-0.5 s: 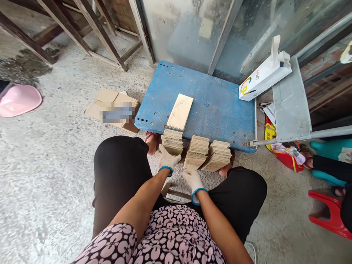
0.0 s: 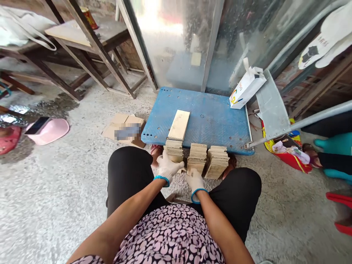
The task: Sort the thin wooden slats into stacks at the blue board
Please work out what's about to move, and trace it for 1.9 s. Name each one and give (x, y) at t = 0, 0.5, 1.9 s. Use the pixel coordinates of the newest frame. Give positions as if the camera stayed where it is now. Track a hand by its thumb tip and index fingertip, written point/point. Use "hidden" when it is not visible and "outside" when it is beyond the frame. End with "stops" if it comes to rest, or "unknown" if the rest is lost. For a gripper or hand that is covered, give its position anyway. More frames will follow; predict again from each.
thin wooden slat: (175, 163) (175, 167) (191, 156)
right hand: (186, 176)/(187, 174) (182, 174)/(180, 168) (206, 158)/(200, 157)

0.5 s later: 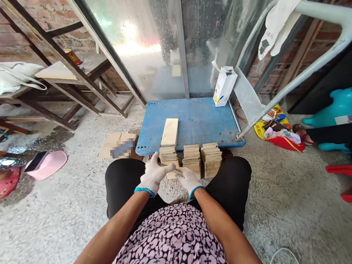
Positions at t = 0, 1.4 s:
thin wooden slat: (172, 172) (185, 158)
right hand: (176, 176)/(174, 170) (194, 154)/(190, 155)

